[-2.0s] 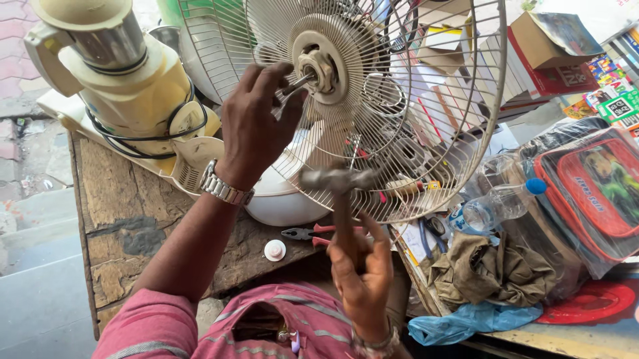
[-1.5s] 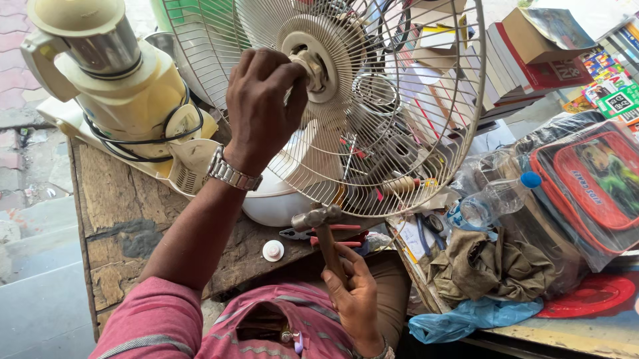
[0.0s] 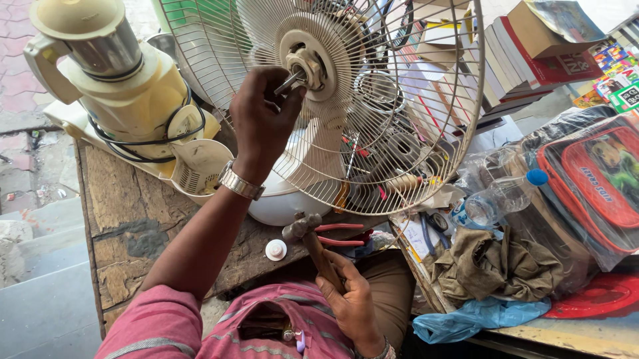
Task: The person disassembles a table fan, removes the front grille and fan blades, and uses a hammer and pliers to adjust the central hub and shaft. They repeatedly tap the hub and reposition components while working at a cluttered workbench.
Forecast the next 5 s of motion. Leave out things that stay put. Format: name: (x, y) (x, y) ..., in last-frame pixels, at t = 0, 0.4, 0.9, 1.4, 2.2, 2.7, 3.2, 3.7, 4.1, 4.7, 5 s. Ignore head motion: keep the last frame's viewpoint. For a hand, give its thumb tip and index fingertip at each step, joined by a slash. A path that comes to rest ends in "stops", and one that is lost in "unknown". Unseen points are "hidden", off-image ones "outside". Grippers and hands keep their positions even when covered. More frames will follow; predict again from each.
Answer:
ball-peen hammer with wooden handle: (316, 251) (314, 251) (315, 251) (315, 250) (353, 195) (332, 83) (347, 63) (321, 86) (357, 71) (351, 72) (348, 70)
small shiny metal tool: (273, 104) (276, 96) (280, 87) hidden hidden hidden hidden hidden hidden hidden hidden
left hand: (303, 87)/(289, 76) (306, 79)/(299, 71) (296, 69)/(290, 74) (290, 63)/(294, 64) (290, 86)/(283, 90) (286, 89)/(280, 86) (287, 93)/(280, 90) stops
right hand: (319, 280)/(324, 253) (317, 281)/(322, 254) (317, 280)/(322, 254) (318, 279)/(323, 254) (357, 232)/(367, 194) (341, 121)/(352, 75) (345, 110)/(356, 68) (338, 120)/(343, 84) (356, 127)/(369, 83) (347, 121)/(357, 79) (351, 122)/(360, 84)

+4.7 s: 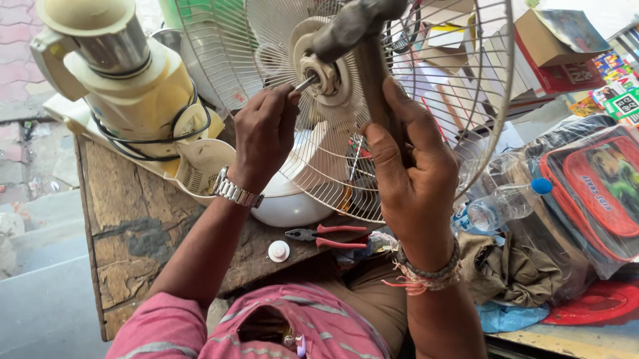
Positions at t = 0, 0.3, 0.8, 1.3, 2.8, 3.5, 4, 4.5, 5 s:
ball-peen hammer with wooden handle: (372, 80) (369, 77) (365, 195) (327, 258) (317, 258) (366, 81) (341, 96) (372, 96) (367, 88)
left hand: (297, 95)/(293, 88) (298, 96)/(294, 90) (298, 96)/(292, 86) (294, 96)/(292, 85) (296, 87)/(289, 97) (294, 90)/(292, 100) (289, 90)/(292, 97) (288, 90)/(291, 105) (285, 92)/(291, 106)
right hand: (366, 128)/(378, 86) (369, 129)/(380, 91) (345, 230)/(361, 193) (318, 286)/(325, 253) (309, 285)/(319, 247) (363, 119)/(384, 78) (344, 137)/(355, 94) (361, 157)/(387, 115) (359, 139)/(379, 99)

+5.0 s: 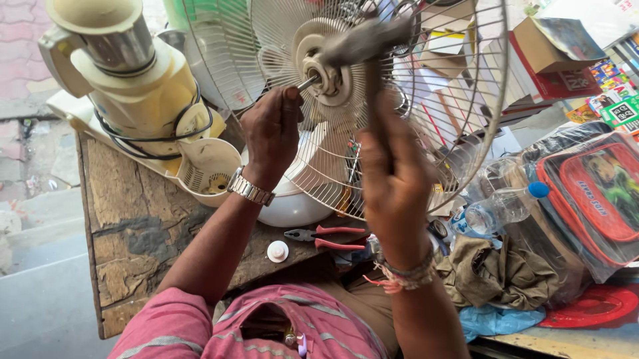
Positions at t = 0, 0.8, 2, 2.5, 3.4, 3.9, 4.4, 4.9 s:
ball-peen hammer with wooden handle: (375, 88) (347, 95) (347, 97) (334, 212) (298, 252) stops
left hand: (293, 91)/(297, 105) (292, 86)/(299, 101) (288, 85)/(298, 100) (294, 90)/(290, 89) (294, 94)/(290, 93) (295, 84)/(283, 107) (315, 72)/(306, 71) (312, 71)/(302, 71)
right hand: (367, 138)/(387, 99) (353, 140)/(364, 102) (347, 143)/(358, 106) (333, 253)/(344, 222) (301, 283)/(306, 256) (297, 285)/(300, 258) (297, 287)/(299, 260) (303, 286)/(305, 261)

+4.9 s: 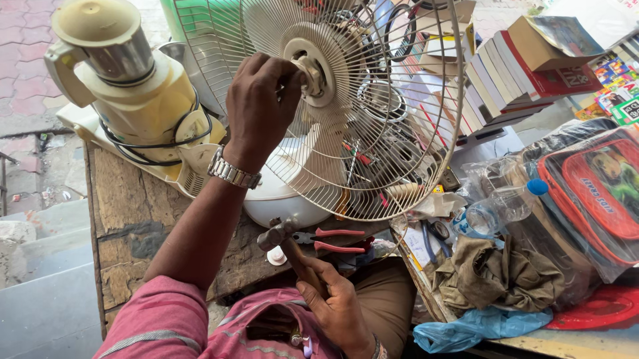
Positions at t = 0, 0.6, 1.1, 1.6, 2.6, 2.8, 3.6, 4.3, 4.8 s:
ball-peen hammer with wooden handle: (295, 257) (351, 279) (386, 290) (391, 291) (386, 288) (388, 287) (388, 293) (401, 244) (342, 92)
white table fan with wire grille: (316, 96) (335, 95) (335, 95) (324, 98) (316, 93) stops
dark flanged metal pipe: hidden hidden (394, 164) (394, 164) hidden hidden (379, 242) (268, 142) (267, 136)
small shiny metal tool: (281, 92) (300, 152) hidden hidden hidden hidden hidden hidden hidden
left hand: (303, 73)/(293, 74) (321, 129)/(312, 118) (388, 209)/(393, 194) (355, 211)/(359, 182) (389, 204)/(382, 181) (393, 200)/(387, 180) (393, 262)/(395, 233) (291, 144)/(279, 134) (289, 133)/(279, 118)
right hand: (299, 285)/(301, 261) (349, 303)/(364, 280) (370, 303)/(372, 301) (374, 302)/(376, 299) (372, 295)/(374, 294) (373, 293)/(375, 292) (374, 297)/(375, 294) (396, 285)/(434, 242) (343, 138)/(358, 99)

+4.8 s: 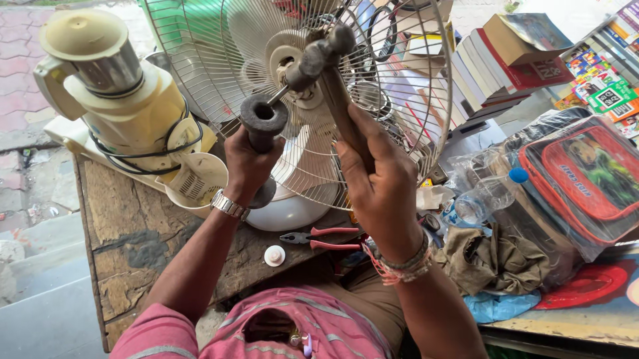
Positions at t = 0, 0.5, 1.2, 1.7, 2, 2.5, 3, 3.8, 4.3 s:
ball-peen hammer with wooden handle: (337, 100) (324, 99) (345, 128) (323, 106) (328, 91) (314, 84) (321, 87) (329, 91) (320, 86)
dark flanged metal pipe: (262, 143) (264, 142) (260, 148) (243, 145) (248, 143) (256, 149) (262, 149) stops
left hand: (283, 139)/(273, 125) (284, 140)/(274, 125) (284, 137)/(272, 123) (270, 129)/(252, 108) (278, 125)/(262, 112) (289, 129)/(241, 96) (295, 128)/(264, 100) (299, 128)/(276, 106) (295, 125)/(273, 106)
right hand: (341, 143)/(353, 105) (332, 136)/(338, 99) (335, 176)/(361, 141) (298, 131)/(312, 114) (299, 117)/(313, 101) (293, 120)/(303, 102) (302, 124)/(313, 107) (334, 132)/(342, 86) (331, 119)/(335, 73)

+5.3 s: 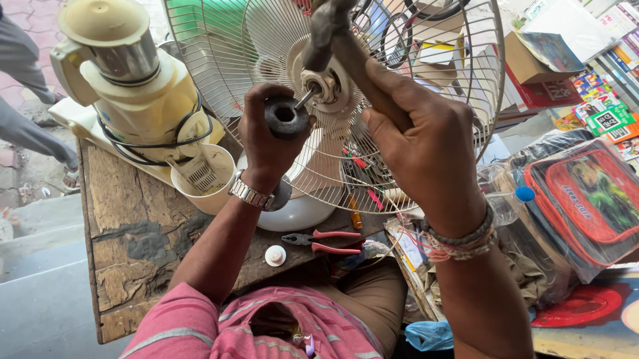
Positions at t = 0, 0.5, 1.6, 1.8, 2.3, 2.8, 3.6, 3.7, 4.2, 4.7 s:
ball-peen hammer with wooden handle: (357, 65) (378, 71) (361, 110) (377, 114) (382, 117) (375, 131) (347, 100) (356, 105) (349, 120) (345, 79)
left hand: (314, 116)/(281, 90) (316, 115)/(281, 89) (320, 119)/(286, 94) (320, 119)/(284, 94) (322, 118)/(288, 91) (315, 120)/(302, 101) (322, 121)/(303, 100) (322, 121)/(303, 100) (318, 120)/(298, 101) (315, 119)/(296, 103)
right hand: (361, 109)/(370, 57) (380, 123)/(399, 80) (358, 148)/(381, 114) (364, 161)/(390, 133) (367, 163)/(396, 136) (360, 170)/(386, 140) (349, 143)/(364, 104) (351, 148)/(373, 111) (342, 164)/(361, 134) (361, 120)/(363, 75)

